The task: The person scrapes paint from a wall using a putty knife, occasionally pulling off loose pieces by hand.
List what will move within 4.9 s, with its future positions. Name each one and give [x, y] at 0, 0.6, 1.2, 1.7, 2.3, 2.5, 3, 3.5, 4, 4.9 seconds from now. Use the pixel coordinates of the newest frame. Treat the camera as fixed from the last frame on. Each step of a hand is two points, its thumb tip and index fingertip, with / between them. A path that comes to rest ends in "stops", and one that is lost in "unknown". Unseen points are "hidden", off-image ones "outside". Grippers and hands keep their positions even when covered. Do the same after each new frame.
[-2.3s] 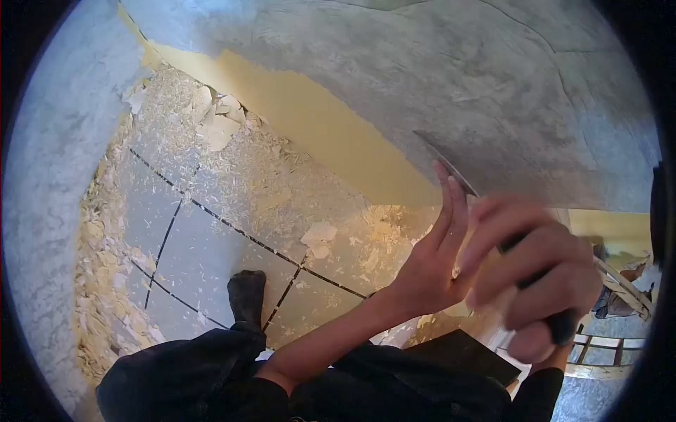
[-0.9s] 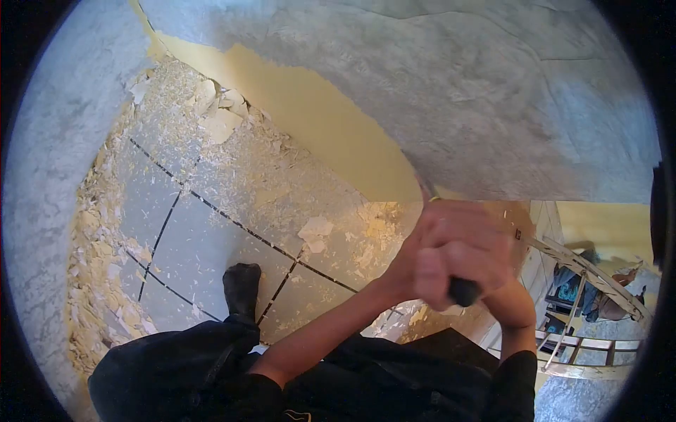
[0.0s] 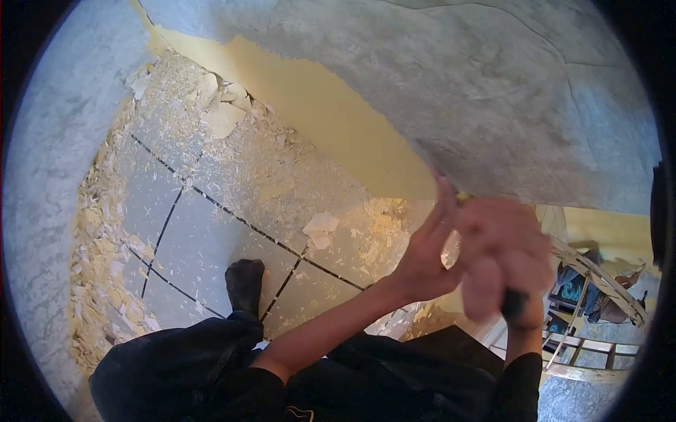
putty knife with black handle: [456, 191] [453, 195] [433, 184] [429, 183] [425, 187] [427, 188] [431, 188] [423, 191] [426, 195] [415, 183]
left hand: [472, 245]/[480, 225] [476, 253]/[483, 232] [467, 243]/[461, 220] [443, 229]/[430, 185] [427, 250]/[420, 213] [435, 205]/[423, 169] [433, 205]/[410, 163] [417, 213]/[373, 160] [414, 213]/[378, 159] [415, 205]/[390, 152]
right hand: [463, 258]/[486, 272] [429, 269]/[463, 284] [412, 247]/[445, 262] [398, 283]/[442, 293] [379, 265]/[410, 272] [372, 271]/[406, 269] [389, 252]/[415, 265] [371, 270]/[404, 278] [370, 277]/[412, 290] [344, 278]/[369, 277]

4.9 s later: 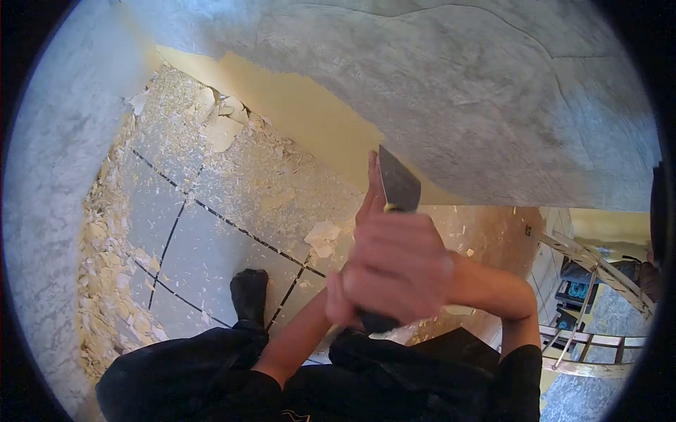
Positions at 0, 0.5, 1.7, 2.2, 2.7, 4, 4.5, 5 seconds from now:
putty knife with black handle: [401, 194] [398, 191] [391, 181] [386, 180] [384, 176] [368, 179] [356, 181] [388, 158]
left hand: [410, 212]/[383, 161] [393, 228]/[394, 183] [352, 236]/[350, 197] [355, 224]/[335, 198] [361, 203]/[335, 177] [383, 199]/[361, 158] [345, 201]/[320, 165] [310, 147]/[311, 137]
right hand: [334, 290]/[358, 289] [322, 294]/[354, 287] [329, 280]/[343, 269] [333, 261]/[366, 266] [324, 258]/[364, 269] [303, 288]/[324, 282] [310, 281]/[351, 291] [317, 271]/[330, 269]

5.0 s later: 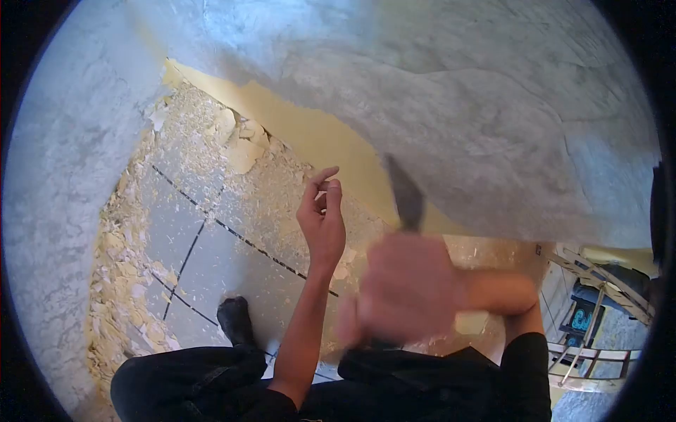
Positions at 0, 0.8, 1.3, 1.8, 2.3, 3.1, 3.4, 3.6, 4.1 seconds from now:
putty knife with black handle: [410, 208] [385, 217] [372, 216] [372, 224] [372, 227] [364, 224] [365, 197] [363, 210] [356, 208]
left hand: [333, 180]/[334, 171] [328, 199]/[329, 188] [331, 200]/[333, 191] [328, 200]/[329, 191] [326, 200]/[329, 190] [325, 203]/[325, 194] [323, 200]/[326, 188] stops
right hand: [344, 305]/[356, 304] [343, 304]/[343, 299] [319, 278]/[348, 294] [326, 285]/[356, 298] [323, 297]/[342, 304] [309, 294]/[339, 312] [329, 276]/[329, 277] [312, 263]/[339, 281] [314, 273]/[336, 293]

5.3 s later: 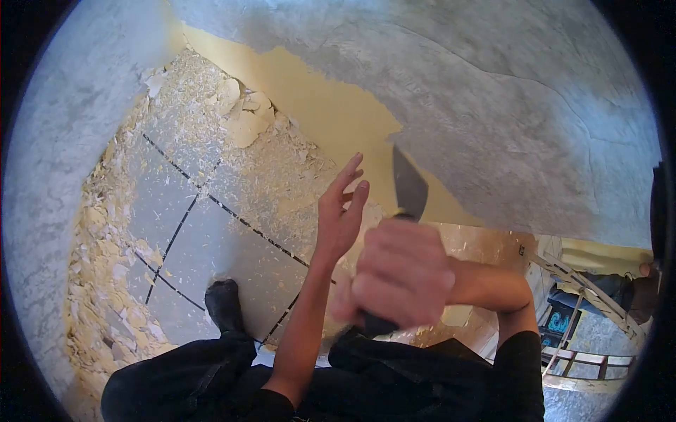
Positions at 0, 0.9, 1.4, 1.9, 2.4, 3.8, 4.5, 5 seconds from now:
putty knife with black handle: [411, 199] [412, 182] [404, 182] [397, 181] [394, 181] [394, 168] stops
left hand: [363, 186]/[357, 160] [356, 184]/[350, 158] [353, 185]/[346, 160] [354, 189]/[347, 162] [356, 188]/[348, 162] [346, 191]/[345, 164] [335, 201]/[342, 176] [352, 196]/[356, 182]
right hand: [344, 278]/[349, 274] [349, 238]/[377, 258] [336, 245]/[367, 260] [327, 257]/[345, 250] [322, 240]/[346, 251] [323, 248]/[335, 241] [314, 254]/[323, 255] [318, 253]/[324, 253]

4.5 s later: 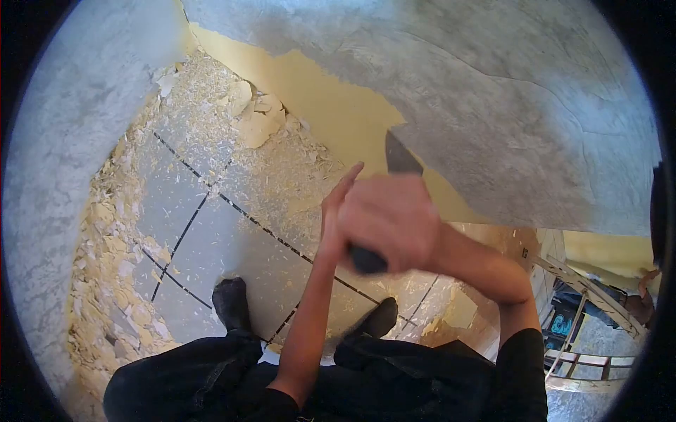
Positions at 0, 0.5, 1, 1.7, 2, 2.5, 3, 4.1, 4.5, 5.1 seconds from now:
putty knife with black handle: [405, 166] [405, 162] [401, 175] [387, 181] [398, 174] [402, 182] [398, 187] [404, 177] [411, 188] [408, 176]
left hand: [346, 198]/[353, 175] [362, 194]/[365, 182] [362, 188]/[352, 169] [351, 186]/[343, 166] [355, 185]/[343, 162] [355, 195]/[341, 165] [353, 184]/[344, 162] [353, 183]/[345, 164] [352, 185]/[343, 162] [356, 185]/[349, 165]
right hand: [333, 240]/[342, 240] [336, 240]/[343, 238] [340, 238]/[339, 232] [327, 248]/[334, 249] [328, 256]/[344, 243] [338, 244]/[342, 243] [334, 253]/[343, 255] [336, 246]/[350, 236] [344, 268]/[356, 259] [352, 240]/[357, 230]

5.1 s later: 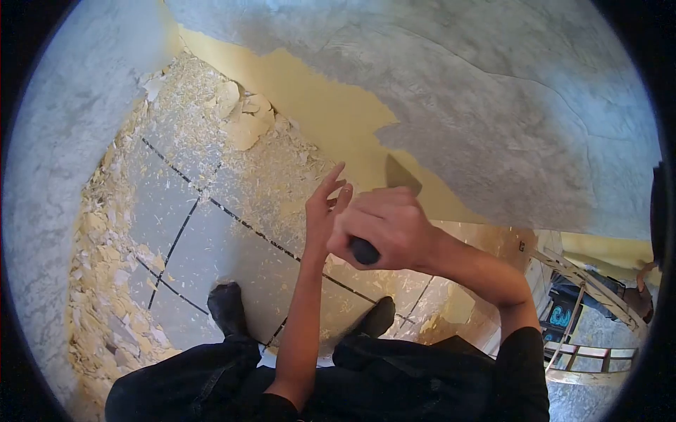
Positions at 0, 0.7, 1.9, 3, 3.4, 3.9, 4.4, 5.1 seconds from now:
putty knife with black handle: [401, 180] [417, 189] [414, 212] [413, 201] [420, 201] [423, 196] [417, 191] [427, 201]
right hand: [344, 249]/[349, 239] [354, 257]/[358, 257] [353, 287]/[368, 292] [350, 263]/[358, 264] [342, 269]/[350, 271] [362, 268]/[362, 256] [360, 249]/[376, 252] [361, 268]/[368, 268]

